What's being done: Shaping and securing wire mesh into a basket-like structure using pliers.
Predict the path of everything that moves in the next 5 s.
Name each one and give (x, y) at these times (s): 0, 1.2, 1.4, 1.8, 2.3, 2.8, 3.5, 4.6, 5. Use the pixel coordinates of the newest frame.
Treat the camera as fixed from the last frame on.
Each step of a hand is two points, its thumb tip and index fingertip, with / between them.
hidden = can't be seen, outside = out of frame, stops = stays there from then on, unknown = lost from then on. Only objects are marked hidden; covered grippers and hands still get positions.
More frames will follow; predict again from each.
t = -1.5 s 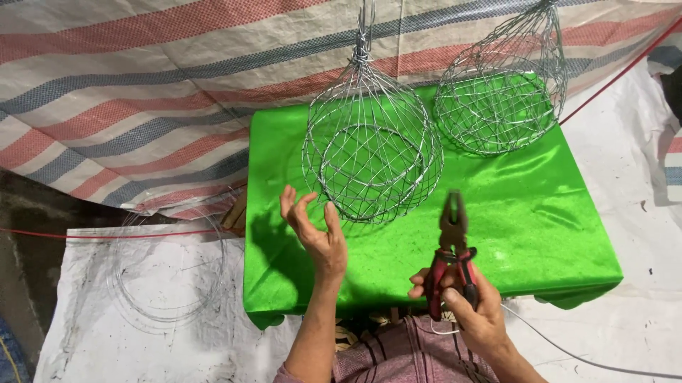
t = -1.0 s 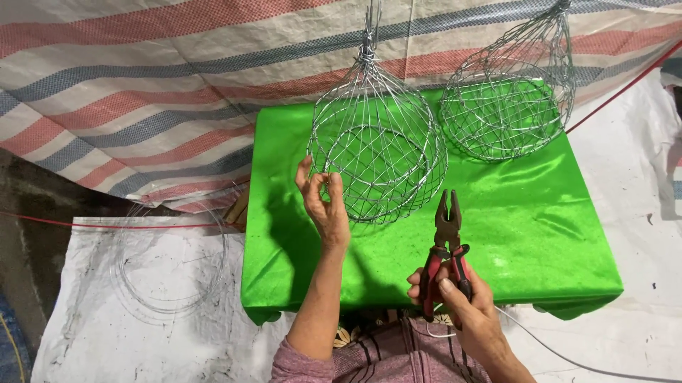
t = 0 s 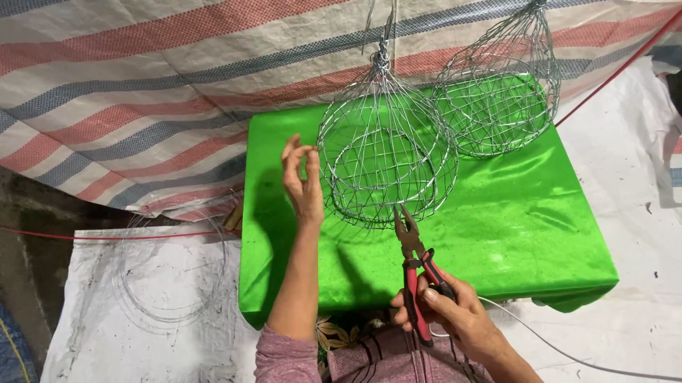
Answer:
red and black pliers: (417, 261) (388, 268) (388, 267) (385, 260) (387, 264) (375, 256) (373, 252) (403, 269) (400, 266)
left hand: (313, 155)/(315, 151) (356, 233)/(359, 221) (360, 231)/(362, 217) (365, 228)/(363, 218) (356, 232)/(354, 221) (356, 224)/(350, 211) (353, 223)/(355, 217) (373, 236)/(374, 218) (379, 228)/(370, 217)
right hand: (424, 292)/(406, 283) (399, 297)/(384, 290) (400, 295)/(386, 291) (396, 289)/(381, 281) (403, 293)/(384, 282) (387, 287)/(371, 277) (383, 278)/(378, 275) (417, 300)/(399, 285) (412, 296)/(399, 289)

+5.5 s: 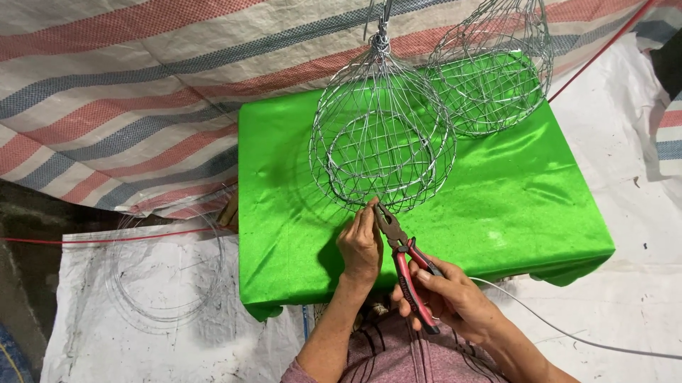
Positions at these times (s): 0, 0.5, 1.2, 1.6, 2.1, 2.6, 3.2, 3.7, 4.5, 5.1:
red and black pliers: (403, 248) (427, 248) (427, 243) (429, 241) (437, 247) (407, 251) (393, 238) (394, 242) (377, 238) (378, 236)
left hand: (380, 211)/(372, 199) (392, 226)/(385, 206) (403, 210)/(402, 204) (399, 210)/(403, 212) (398, 216)/(387, 196) (363, 226)/(358, 208) (370, 212)/(372, 205) (347, 222)/(349, 209) (350, 208)/(348, 199) (351, 206)/(352, 200)
right hand: (416, 276)/(401, 267) (442, 280)/(422, 269) (441, 270)/(420, 258) (442, 266)/(424, 258) (454, 279)/(433, 266) (425, 283)/(405, 269) (408, 264)/(392, 256) (412, 271)/(398, 267) (391, 264)/(377, 259) (393, 262)/(377, 252)

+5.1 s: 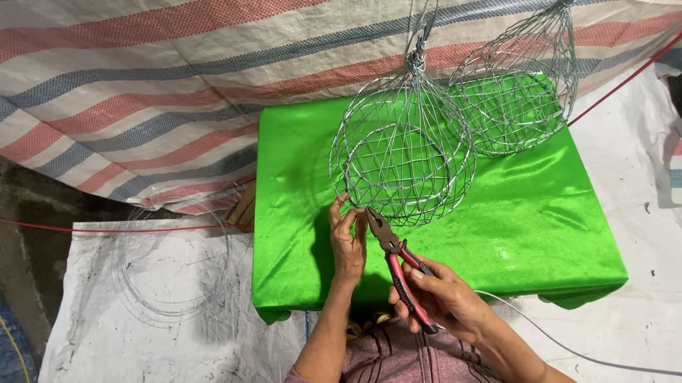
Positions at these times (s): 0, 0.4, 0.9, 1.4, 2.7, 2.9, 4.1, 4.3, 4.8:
red and black pliers: (395, 250) (410, 254) (413, 230) (410, 216) (426, 227) (431, 230) (445, 156) stops
wire mesh basket with hook: (403, 146) (404, 149) (408, 149) (411, 149) stops
left hand: (367, 216)/(368, 210) (356, 218)/(360, 215) (380, 191)/(376, 181) (381, 195)/(379, 185) (374, 174)/(375, 171) (379, 170)/(371, 161) (399, 118)/(390, 137) stops
right hand: (411, 277)/(393, 266) (427, 284)/(407, 273) (431, 266)/(411, 259) (421, 246)/(401, 240) (445, 265)/(428, 258) (449, 266)/(427, 256) (435, 187)/(433, 178) stops

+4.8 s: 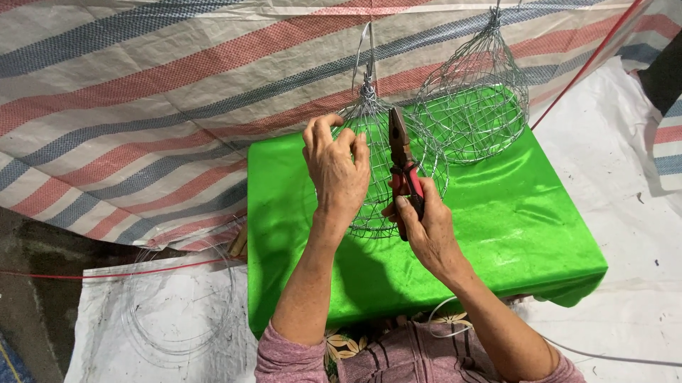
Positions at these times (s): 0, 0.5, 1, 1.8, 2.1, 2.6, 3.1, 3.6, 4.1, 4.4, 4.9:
red and black pliers: (404, 167) (405, 167) (405, 165) (427, 219) (438, 234) (441, 237) (425, 247) (405, 242) (390, 225) stops
left hand: (360, 139)/(353, 157) (365, 139)/(356, 151) (366, 147)/(364, 150) (345, 182)/(339, 174) (355, 183)/(355, 182) (323, 167)/(334, 169) (322, 157)/(328, 171) (346, 195)/(344, 193) (353, 194)/(349, 188) (356, 197)/(349, 189) (351, 198)/(347, 192)
right hand: (397, 197)/(394, 189) (397, 197)/(395, 186) (397, 197)/(395, 185) (427, 255)/(419, 236) (440, 268)/(431, 252) (447, 273)/(436, 255) (435, 280)/(422, 271) (420, 271)/(403, 261) (413, 253)/(395, 249) (417, 251)/(394, 244) (408, 250)/(394, 248)

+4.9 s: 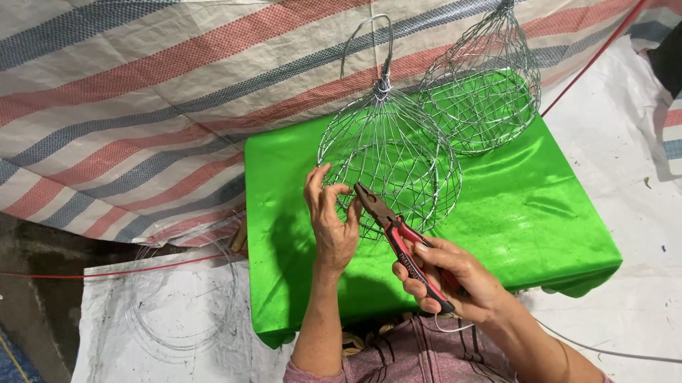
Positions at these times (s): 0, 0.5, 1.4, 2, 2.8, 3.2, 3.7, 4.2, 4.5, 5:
red and black pliers: (391, 223) (415, 240) (433, 253) (423, 247) (423, 244) (427, 235) (451, 252) (465, 250) (465, 245) (454, 252)
wire mesh basket with hook: (389, 165) (391, 161) (393, 160) (391, 160) (393, 158) (392, 158) (390, 158) (371, 163) (364, 169) (371, 167)
left hand: (353, 197)/(348, 190) (359, 192)/(344, 182) (368, 149)/(356, 151) (366, 152)/(354, 158) (368, 150)/(356, 156) (369, 151)/(357, 161) (363, 147)/(358, 161) (320, 137)/(320, 155) (318, 148)/(318, 167) (323, 133)/(319, 153)
right hand: (415, 251)/(399, 248) (431, 272)/(408, 258) (444, 288)/(430, 279) (435, 276)/(420, 268) (436, 278)/(421, 266) (441, 266)/(423, 255) (465, 286)/(444, 271) (478, 287)/(456, 268) (477, 281)/(457, 264) (467, 284)/(448, 270)

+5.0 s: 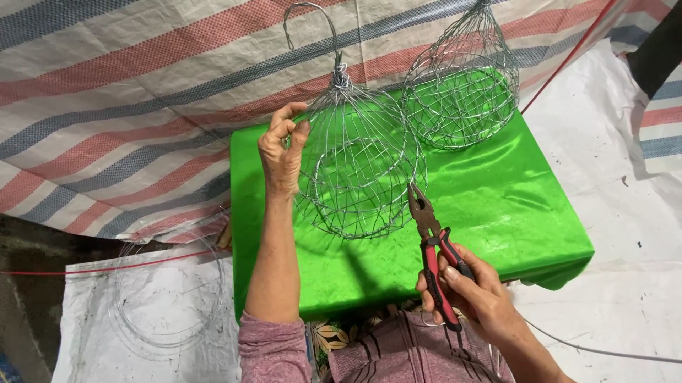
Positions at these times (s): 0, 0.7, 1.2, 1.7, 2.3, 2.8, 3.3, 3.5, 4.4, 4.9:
red and black pliers: (434, 239) (412, 250) (417, 257) (411, 248) (408, 247) (413, 246) (400, 253) (393, 247) (402, 241) (408, 260)
left hand: (306, 123)/(303, 143) (296, 151)/(298, 147) (345, 233)/(343, 225) (375, 232)/(368, 219) (383, 225)/(375, 232) (379, 226)/(375, 229) (356, 227)/(349, 220) (360, 221)/(350, 204) (365, 212)/(353, 206) (340, 228)/(337, 222)
right hand: (445, 270)/(428, 258) (423, 282)/(412, 276) (428, 288)/(416, 281) (423, 281)/(407, 266) (418, 276)/(401, 266) (430, 278)/(410, 269) (418, 285)/(405, 285) (411, 279)/(398, 278) (428, 265)/(402, 257) (422, 290)/(406, 280)

